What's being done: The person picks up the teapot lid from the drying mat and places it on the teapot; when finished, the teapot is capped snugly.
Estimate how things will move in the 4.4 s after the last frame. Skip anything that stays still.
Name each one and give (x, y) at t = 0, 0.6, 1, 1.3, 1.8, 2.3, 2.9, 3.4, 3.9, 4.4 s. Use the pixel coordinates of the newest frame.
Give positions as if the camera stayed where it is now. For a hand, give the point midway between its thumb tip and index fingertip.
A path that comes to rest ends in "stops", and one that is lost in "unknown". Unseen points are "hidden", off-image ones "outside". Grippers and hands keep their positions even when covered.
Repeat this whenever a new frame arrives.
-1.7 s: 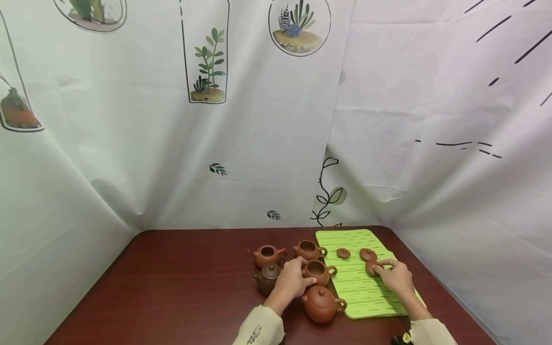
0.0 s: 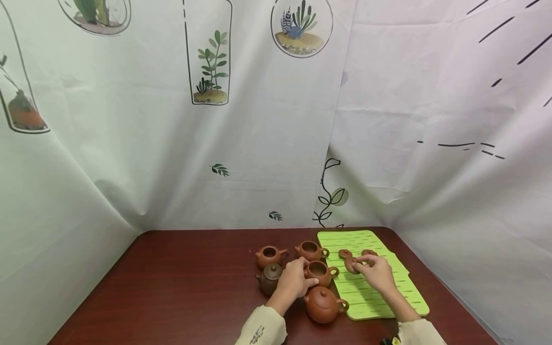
reddish-brown clay teapot lid: (353, 265) (345, 267) (343, 266) (341, 266) (334, 265) (329, 266) (323, 267) (319, 266) stops
right hand: (352, 266) (344, 269) (343, 268) (340, 267) (333, 266) (328, 268) (321, 267) (317, 267) stops

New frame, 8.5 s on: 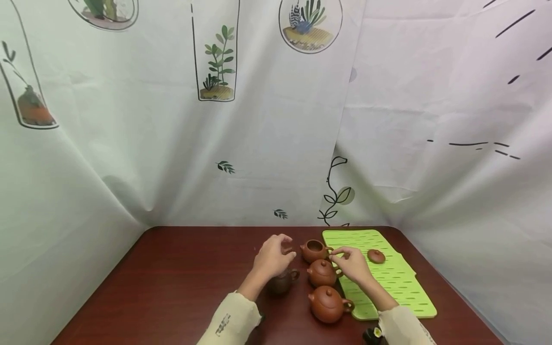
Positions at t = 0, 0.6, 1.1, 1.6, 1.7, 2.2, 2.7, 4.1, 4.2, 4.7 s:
small reddish-brown clay teapot lid: (350, 253) (350, 253) (350, 253) (349, 253) (349, 253) (349, 252) (349, 252) (332, 244) (331, 244) (325, 244)
left hand: (292, 250) (264, 247) (261, 253) (263, 256) stops
right hand: (328, 259) (344, 254) (350, 256) (353, 253) (352, 254) (350, 254) (349, 253) (331, 247) (330, 247) (323, 246)

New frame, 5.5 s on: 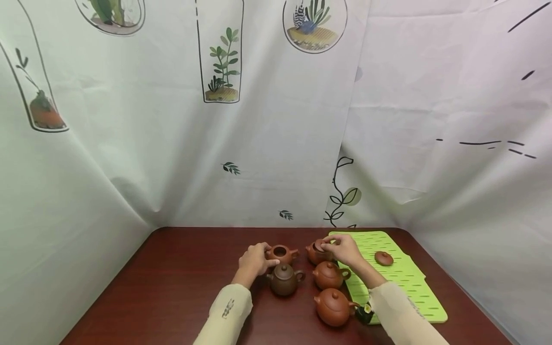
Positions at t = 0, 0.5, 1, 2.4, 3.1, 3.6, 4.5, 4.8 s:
small reddish-brown clay teapot lid: (321, 244) (313, 245) (308, 245) (298, 243) (291, 244) (285, 246) (279, 248) (279, 249)
right hand: (319, 247) (312, 247) (305, 248) (296, 246) (289, 246) (282, 248) (277, 250) (276, 251)

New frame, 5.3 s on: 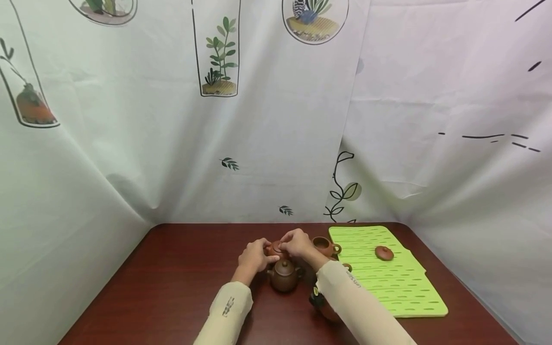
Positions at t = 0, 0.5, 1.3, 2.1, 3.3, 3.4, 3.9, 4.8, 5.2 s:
left hand: (270, 254) (270, 254) (270, 254) (271, 253) (290, 245) (295, 245) (312, 239) (314, 243) (313, 245)
right hand: (275, 249) (275, 249) (276, 249) (298, 236) (344, 239) (348, 239) (372, 242) (385, 250) (384, 252)

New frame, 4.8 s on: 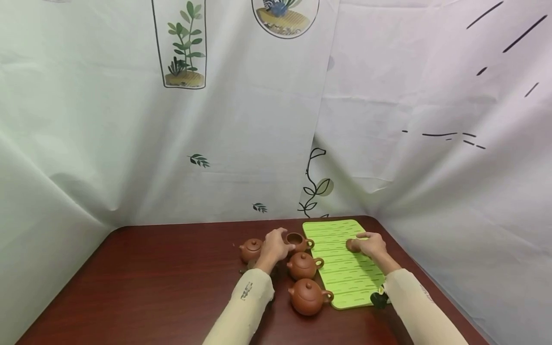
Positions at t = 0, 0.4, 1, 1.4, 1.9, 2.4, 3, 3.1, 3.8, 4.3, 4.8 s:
reddish-brown clay teapot lid: (354, 245) (354, 245) (353, 245) (350, 246) (344, 245) (335, 241) (324, 240) (322, 239) (307, 236) (299, 235) (295, 236)
right hand: (355, 243) (354, 244) (353, 246) (350, 247) (343, 245) (333, 242) (323, 241) (321, 241) (305, 236) (297, 235) (294, 237)

